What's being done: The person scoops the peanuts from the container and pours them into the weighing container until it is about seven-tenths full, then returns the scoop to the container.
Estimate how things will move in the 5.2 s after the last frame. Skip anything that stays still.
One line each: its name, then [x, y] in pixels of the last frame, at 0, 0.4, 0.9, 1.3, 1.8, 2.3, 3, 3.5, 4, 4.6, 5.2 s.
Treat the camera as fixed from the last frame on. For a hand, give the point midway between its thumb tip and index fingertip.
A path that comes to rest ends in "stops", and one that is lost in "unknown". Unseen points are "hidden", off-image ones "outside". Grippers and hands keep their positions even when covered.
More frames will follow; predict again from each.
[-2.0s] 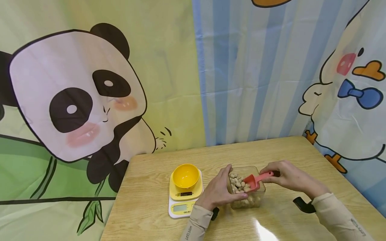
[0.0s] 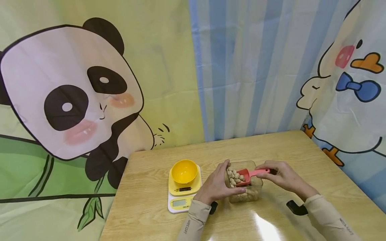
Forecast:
pink plastic scoop: [249, 175] [251, 175] [252, 172] [253, 170] [252, 167] [250, 164] [242, 153] [234, 144] [218, 142] [204, 149] [198, 156]
left hand: [236, 174] [236, 174] [236, 174] [235, 174] [233, 172] [222, 167] [194, 161] [184, 164] [181, 166] [180, 168] [181, 171]
right hand: [257, 174] [260, 173] [263, 172] [264, 171] [264, 168] [264, 164] [254, 153] [246, 143] [229, 140] [213, 146] [205, 153]

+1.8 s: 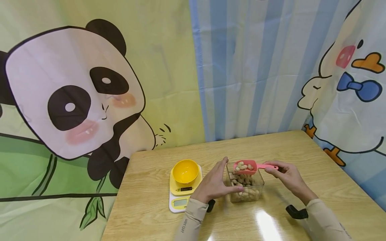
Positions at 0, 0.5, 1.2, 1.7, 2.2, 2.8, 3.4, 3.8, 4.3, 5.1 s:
pink plastic scoop: [253, 167] [251, 163] [243, 153] [235, 144] [219, 142] [205, 149] [199, 156] [198, 159] [196, 161] [210, 152]
left hand: [234, 172] [223, 166] [196, 161] [185, 164] [182, 166] [182, 168] [183, 171] [182, 171] [182, 171] [186, 167]
right hand: [266, 168] [265, 164] [255, 153] [247, 143] [230, 140] [214, 146] [206, 153] [204, 155] [202, 157] [219, 148]

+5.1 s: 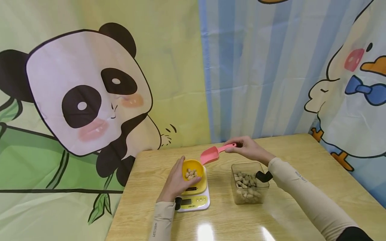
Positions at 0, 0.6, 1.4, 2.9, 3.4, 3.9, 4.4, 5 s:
pink plastic scoop: [215, 153] [234, 148] [253, 162] [256, 167] stops
left hand: [191, 167] [213, 166] unknown
right hand: [224, 149] [245, 145] [265, 158] [258, 168] [261, 165] [260, 166] [261, 166] [264, 167]

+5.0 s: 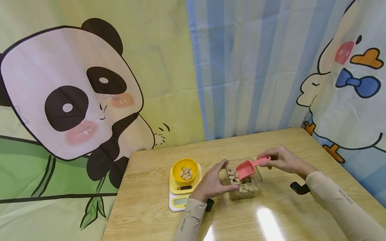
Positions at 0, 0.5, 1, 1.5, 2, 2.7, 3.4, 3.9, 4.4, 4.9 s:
pink plastic scoop: [250, 167] [247, 166] [245, 169] [244, 171] [245, 170] [246, 171] [250, 169] [250, 165] [251, 160] [249, 154]
left hand: [232, 173] [232, 173] [231, 173] [231, 173] [231, 173] [232, 173] [232, 173] [231, 173] [231, 172] [219, 166]
right hand: [258, 164] [254, 164] [252, 166] [252, 167] [254, 166] [255, 168] [260, 167] [261, 164] [263, 160] [260, 153]

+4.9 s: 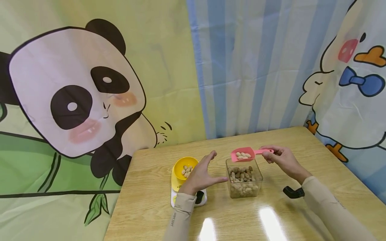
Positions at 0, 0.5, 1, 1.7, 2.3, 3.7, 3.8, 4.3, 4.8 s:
pink plastic scoop: [250, 153] [242, 149] [235, 142] [220, 136] [206, 142] [202, 156] [202, 155] [209, 149] [229, 143]
left hand: [220, 165] [200, 160] [187, 164] [185, 166] [183, 166] [185, 168] [185, 168] [185, 167] [194, 164]
right hand: [261, 152] [254, 148] [246, 141] [230, 134] [215, 139] [207, 151] [207, 150] [217, 144] [240, 140]

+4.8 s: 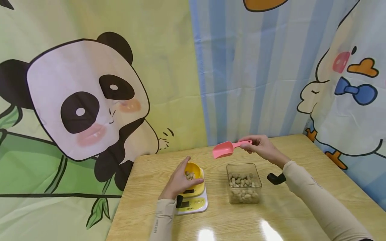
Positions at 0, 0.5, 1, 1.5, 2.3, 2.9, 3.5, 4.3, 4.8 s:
pink plastic scoop: [229, 147] [241, 153] [249, 163] [250, 168] [250, 169] [248, 171] stops
left hand: [195, 168] [212, 170] [224, 173] unknown
right hand: [240, 145] [253, 150] [259, 158] [259, 163] [254, 167] [252, 166] [248, 168] [252, 168] [253, 168]

